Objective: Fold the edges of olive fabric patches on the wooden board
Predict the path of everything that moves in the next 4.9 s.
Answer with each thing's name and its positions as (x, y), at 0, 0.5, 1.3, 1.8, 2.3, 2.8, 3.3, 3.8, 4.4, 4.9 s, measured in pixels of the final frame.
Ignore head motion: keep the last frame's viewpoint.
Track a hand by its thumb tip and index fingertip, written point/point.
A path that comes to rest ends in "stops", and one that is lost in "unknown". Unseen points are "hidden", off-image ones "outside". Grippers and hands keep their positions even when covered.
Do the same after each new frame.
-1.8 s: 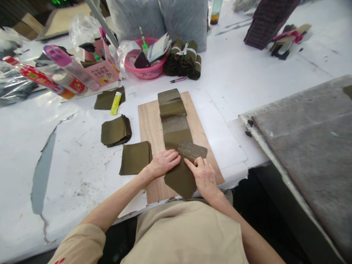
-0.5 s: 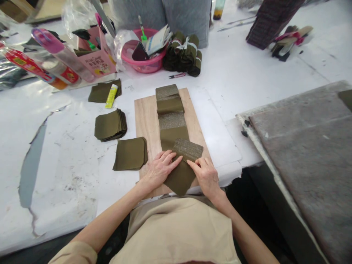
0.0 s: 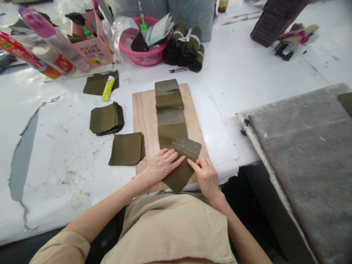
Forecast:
olive fabric patch: (179, 169) (180, 169) (181, 169) (181, 169) (181, 169) (181, 169) (181, 169) (177, 168) (176, 174) (135, 148)
left hand: (175, 163)/(184, 157) (176, 163)/(185, 159) (182, 166)/(191, 163) (184, 168)/(192, 164) (183, 168)/(191, 164) (183, 168)/(192, 165) (183, 168)/(191, 164) (169, 157)/(170, 156) (181, 165)/(178, 164) (119, 144)/(123, 143)
right hand: (195, 166)/(188, 160) (197, 168)/(192, 164) (197, 169)/(194, 165) (196, 170)/(193, 167) (198, 169)/(196, 166) (199, 171)/(194, 167) (200, 171)/(194, 164) (198, 169)/(194, 163) (190, 170)/(194, 171) unknown

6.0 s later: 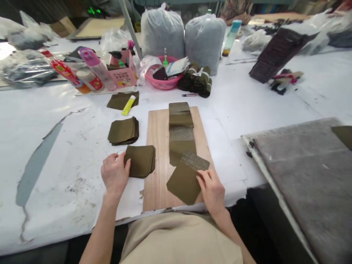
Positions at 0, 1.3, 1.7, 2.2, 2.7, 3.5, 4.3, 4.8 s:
left hand: (128, 158)/(125, 153) (185, 168)/(186, 168) (184, 168)/(184, 170) (183, 168)/(186, 166) (180, 170)/(185, 168) (181, 169)/(185, 168) (181, 171)/(185, 168) (174, 167)/(177, 164)
right hand: (199, 177)/(198, 173) (200, 180)/(200, 179) (199, 182)/(200, 181) (197, 175)/(194, 175) (198, 176)/(193, 173) (197, 177)/(191, 172) stops

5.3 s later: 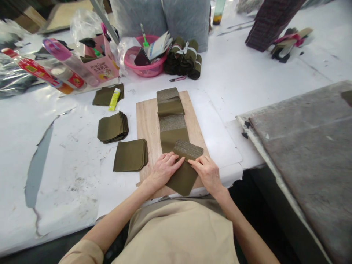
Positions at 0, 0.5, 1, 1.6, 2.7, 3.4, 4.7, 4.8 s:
left hand: (176, 165)/(182, 158) (180, 167)/(187, 160) (182, 168)/(191, 162) (183, 168)/(192, 163) (186, 170)/(195, 165) (186, 170)/(196, 167) (173, 163)/(175, 161) (173, 163)/(178, 159)
right hand: (193, 164)/(188, 161) (196, 166)/(190, 162) (199, 167)/(194, 164) (200, 168)/(197, 167) (202, 169)/(197, 167) (205, 174)/(199, 167) (192, 165)/(194, 166) (192, 165)/(194, 168)

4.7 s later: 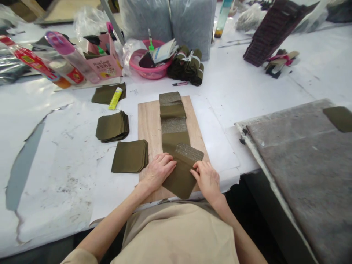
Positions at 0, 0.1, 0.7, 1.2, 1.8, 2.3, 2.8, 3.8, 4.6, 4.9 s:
olive fabric patch: (181, 175) (182, 176) (183, 179) (135, 156) (133, 155) (135, 155) (132, 156) (129, 156) stops
left hand: (174, 166)/(176, 164) (175, 166)/(179, 162) (185, 170)/(185, 169) (119, 152)/(122, 147) (112, 152)/(109, 145) (121, 155)/(111, 145) (128, 157)/(125, 152) (180, 158)/(182, 148) (180, 160)/(183, 155) (180, 158)/(186, 155)
right hand: (193, 168)/(195, 169) (193, 168)/(195, 171) (189, 170)/(191, 171) (187, 170)/(189, 168) (188, 170)/(189, 168) (188, 169)/(188, 169) (189, 161)/(188, 158) (190, 162)/(193, 164) (191, 166)/(192, 165) (190, 164)/(189, 162)

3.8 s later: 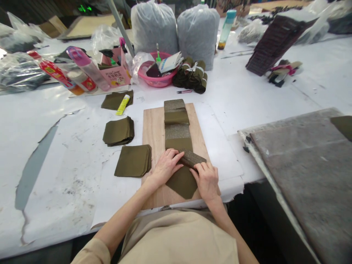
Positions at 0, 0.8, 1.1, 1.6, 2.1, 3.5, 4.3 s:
left hand: (182, 164)/(185, 154) (183, 166)/(185, 161) (182, 164)/(189, 161) (180, 163)/(184, 162) (181, 163)/(178, 160) (180, 164)/(184, 163) (178, 166)/(184, 160)
right hand: (193, 168)/(195, 170) (193, 173)/(194, 172) (192, 171)/(191, 169) (195, 171)/(189, 167) stops

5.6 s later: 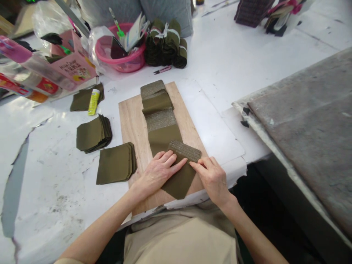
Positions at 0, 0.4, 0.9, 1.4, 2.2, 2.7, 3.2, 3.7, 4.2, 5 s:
olive fabric patch: (179, 175) (180, 175) (180, 175) (180, 174) (175, 179) (133, 165) (117, 163) (120, 163) (109, 167) (109, 167)
left hand: (174, 167)/(186, 160) (175, 168)/(189, 161) (176, 169)/(194, 164) (172, 167)/(180, 158) (182, 166)/(183, 162) (116, 157)/(121, 158) (99, 165)/(100, 158) (103, 165)/(103, 161) (158, 161)/(163, 156) (173, 156)/(174, 150)
right hand: (196, 167)/(191, 163) (199, 169)/(193, 164) (203, 173)/(196, 166) (200, 169)/(196, 166) (189, 168)/(190, 171) unknown

